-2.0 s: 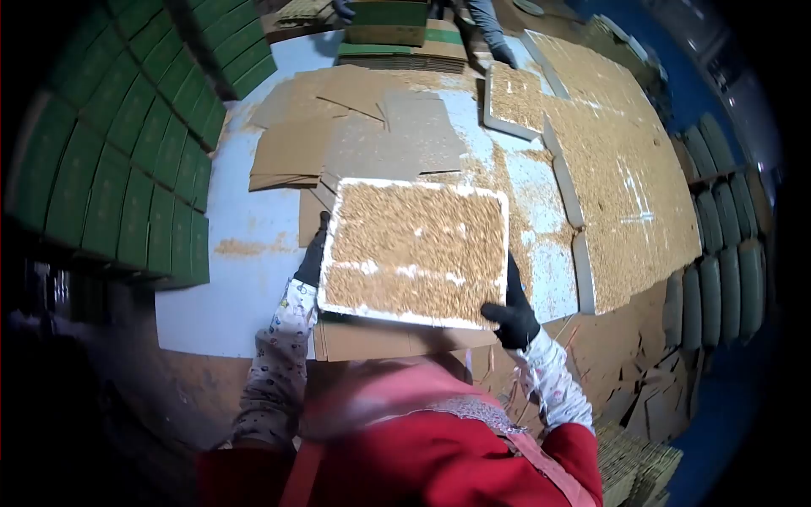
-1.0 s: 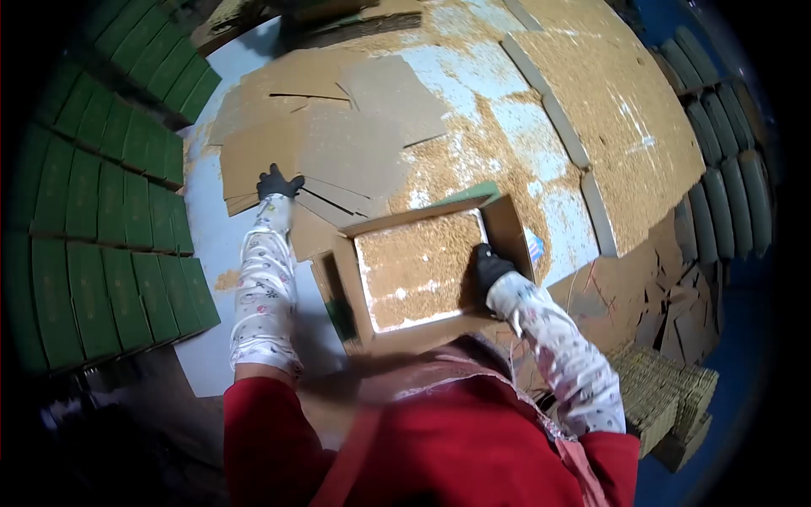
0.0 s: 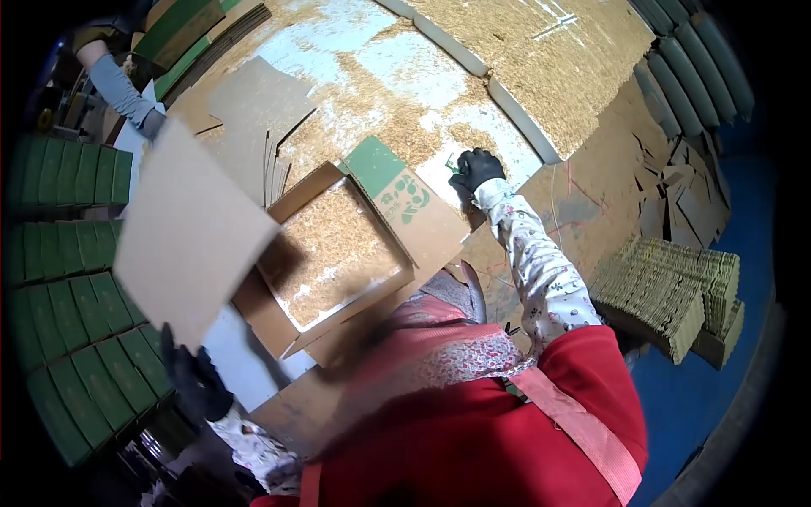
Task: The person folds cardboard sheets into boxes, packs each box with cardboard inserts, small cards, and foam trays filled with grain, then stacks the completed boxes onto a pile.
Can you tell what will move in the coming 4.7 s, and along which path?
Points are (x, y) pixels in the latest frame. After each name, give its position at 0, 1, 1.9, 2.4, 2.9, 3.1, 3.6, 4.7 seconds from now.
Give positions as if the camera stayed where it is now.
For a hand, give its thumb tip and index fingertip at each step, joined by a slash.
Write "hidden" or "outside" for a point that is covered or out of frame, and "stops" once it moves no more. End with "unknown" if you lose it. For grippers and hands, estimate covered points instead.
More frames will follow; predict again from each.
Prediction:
green and brown cardboard box: (327, 260) (315, 259) (306, 255) hidden hidden hidden hidden hidden
green and brown cardboard box: (405, 215) (405, 215) (405, 215) (405, 215) (405, 215) (405, 215) (340, 267) (295, 315)
cardboard insert sheet: (193, 234) (321, 258) (305, 255) hidden hidden hidden hidden hidden
small printed card: (455, 165) (422, 136) (314, 266) hidden hidden hidden hidden hidden
left hand: (198, 353)/(180, 341) (297, 340)/(276, 299) (299, 324)/(287, 307) unknown
right hand: (457, 178)/(466, 169) (414, 173)/(418, 165) (343, 239)/(350, 210) unknown

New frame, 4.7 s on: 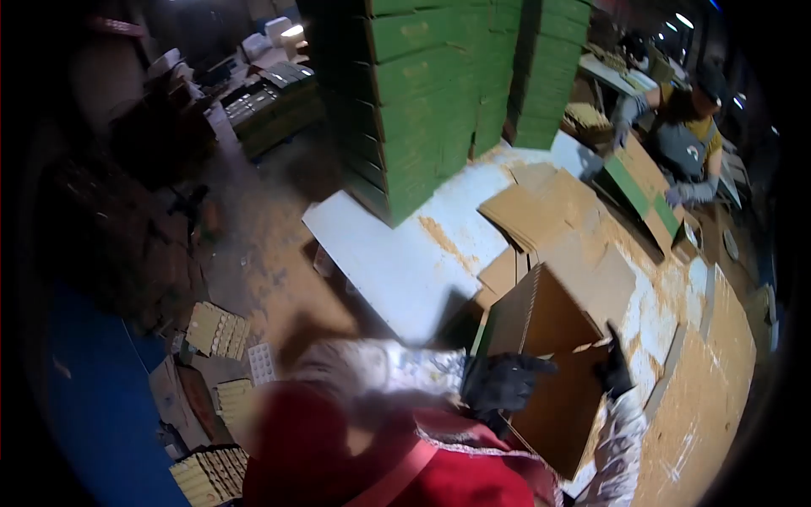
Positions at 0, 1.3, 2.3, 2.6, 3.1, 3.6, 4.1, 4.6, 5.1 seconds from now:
green and brown cardboard box: (542, 365) (558, 374) (557, 364) (531, 382) (546, 373) stops
white foam tray of grain: (623, 483) (623, 483) (621, 447) (598, 339) (549, 366) (534, 374) (534, 374) (534, 374) hidden
cardboard insert sheet: hidden hidden hidden hidden (579, 265) (577, 265) (597, 289) (657, 338) (595, 389)
left hand: (511, 420)/(532, 394) (498, 373)/(507, 366) (522, 341)/(532, 322) (527, 294)/(537, 304) (526, 329)/(535, 313) (563, 301)/(563, 278) (569, 289)/(567, 281) (625, 325)/(629, 319) (565, 434)/(565, 426)
right hand: (594, 362)/(605, 328) (542, 412)/(542, 396) (598, 499)/(610, 490) (609, 409)/(642, 383) (559, 415)/(592, 392) (566, 406)/(576, 395) (580, 446)/(591, 446) (572, 439)/(583, 435) (573, 441)/(586, 432)

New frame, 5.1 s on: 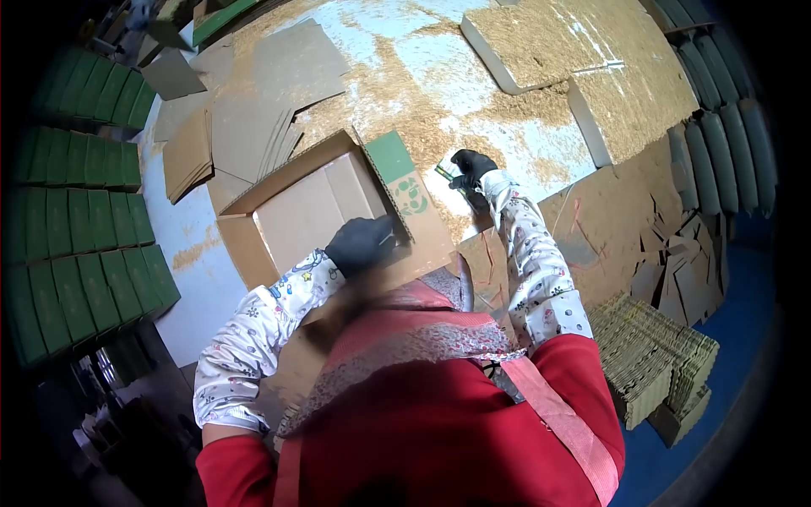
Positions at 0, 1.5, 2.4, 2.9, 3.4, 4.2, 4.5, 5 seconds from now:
green and brown cardboard box: (314, 213) (289, 220) hidden hidden hidden hidden hidden hidden
green and brown cardboard box: (405, 209) (405, 209) (405, 209) (405, 209) (318, 239) (275, 250) (282, 267) (284, 238)
cardboard insert sheet: (317, 213) (281, 229) hidden hidden hidden hidden hidden hidden
small printed card: (447, 169) (301, 213) hidden hidden hidden hidden hidden hidden
left hand: (399, 239)/(391, 232) (267, 281)/(257, 264) unknown
right hand: (454, 187)/(455, 160) (350, 188)/(356, 178) unknown

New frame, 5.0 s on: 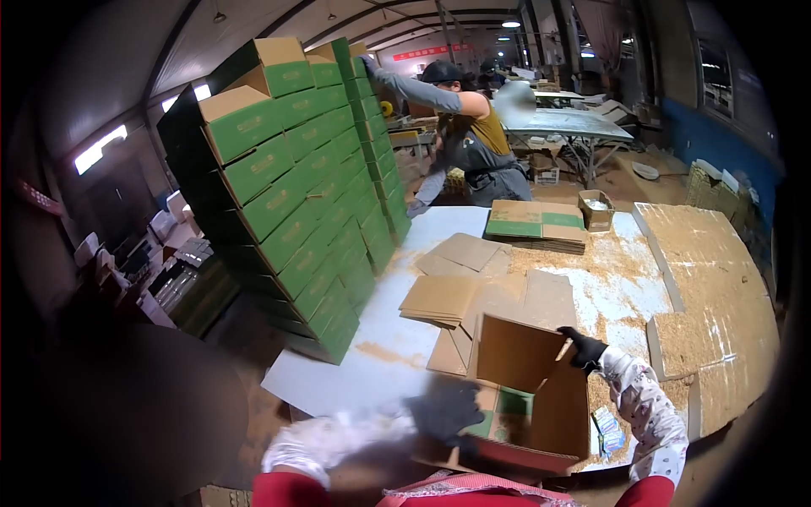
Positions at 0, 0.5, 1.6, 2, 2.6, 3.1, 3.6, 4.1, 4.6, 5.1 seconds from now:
green and brown cardboard box: (526, 393) (503, 410) (531, 382) (536, 381) (522, 386) (508, 417) (523, 395) stops
white foam tray of grain: (682, 345) (682, 345) (673, 347) (660, 351) (635, 344) (527, 364) (520, 403) stops
cardboard insert sheet: (440, 297) (440, 297) (440, 297) (440, 297) (440, 297) (440, 297) (440, 297) (447, 297) (474, 309) (511, 277)
left hand: (471, 440)/(474, 417) (478, 412)/(485, 389) (479, 370)/(496, 362) (492, 366)/(504, 363) (475, 373)/(492, 358) (474, 335)/(494, 345) (468, 320)/(470, 312) (429, 298)/(433, 270) (459, 301)/(450, 287) (474, 276)/(469, 275)
right hand: (571, 367)/(558, 333) (505, 388)/(503, 377) (664, 365)/(669, 368) (659, 376)/(663, 380) (644, 359)/(652, 365) (566, 393)/(579, 357) (548, 427)/(561, 401) (598, 389)/(599, 378) (600, 422)/(613, 409) (598, 425)/(603, 419)

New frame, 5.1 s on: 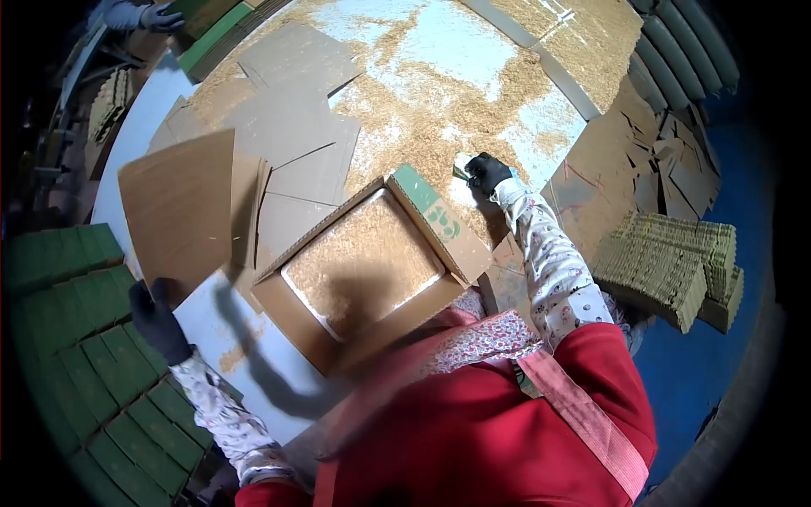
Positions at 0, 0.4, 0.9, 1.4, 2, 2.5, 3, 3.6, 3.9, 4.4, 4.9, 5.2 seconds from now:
green and brown cardboard box: (367, 269) (367, 269) (367, 269) (367, 269) (348, 274) (358, 263) (170, 310) hidden hidden hidden hidden hidden
green and brown cardboard box: (417, 244) (417, 244) (417, 244) (417, 244) (417, 244) (417, 244) (417, 244) (417, 244) (417, 244) (417, 244) (412, 192) (409, 182)
cardboard insert sheet: (180, 213) (358, 264) (360, 274) (364, 272) (346, 292) (369, 282) hidden hidden hidden hidden hidden hidden
small printed card: (463, 167) (460, 167) (462, 170) (459, 182) (365, 261) (354, 260) hidden hidden hidden hidden hidden hidden
left hand: (157, 282)/(155, 286) (350, 341)/(349, 335) (368, 339)/(363, 329) (356, 335)/(342, 278) (324, 365)/(318, 320) (340, 319)/(312, 297) (207, 503)/(189, 485) unknown
right hand: (471, 182)/(471, 172) (463, 186)/(468, 165) (468, 182)/(471, 178) (472, 189)/(472, 180) (403, 268)/(394, 261) (380, 237)/(392, 183) (218, 385)/(187, 338) unknown

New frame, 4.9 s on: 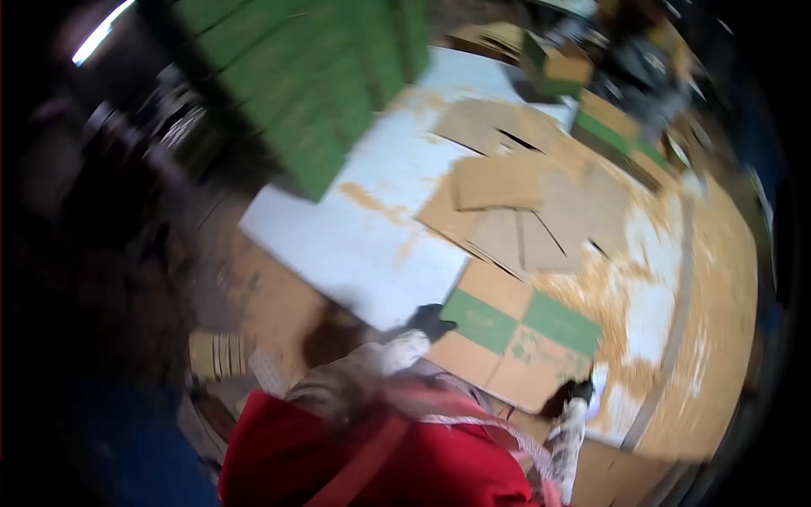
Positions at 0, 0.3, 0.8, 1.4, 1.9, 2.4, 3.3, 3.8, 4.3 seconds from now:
green and brown cardboard box: (513, 336) (518, 361) (507, 352) (521, 384) (513, 390) (531, 344) (565, 333) (564, 339) (557, 276)
white foam tray of grain: hidden hidden hidden hidden hidden (666, 432) (649, 427) (650, 330) (573, 334)
left hand: (455, 324)/(445, 312) (484, 342)/(481, 310) (555, 363)/(574, 327) (502, 393)/(506, 366) (505, 345)/(488, 298) (463, 353)/(473, 351) (512, 298)/(531, 291) (532, 290)/(538, 272) (520, 281)/(537, 269)
right hand: (566, 383)/(578, 381) (603, 376)/(610, 359) (575, 347)/(556, 336) (598, 347)/(594, 327) (540, 330)/(548, 311) (554, 357)/(562, 331) (615, 451)/(621, 458) (625, 402)/(635, 397) (588, 396)/(613, 356)

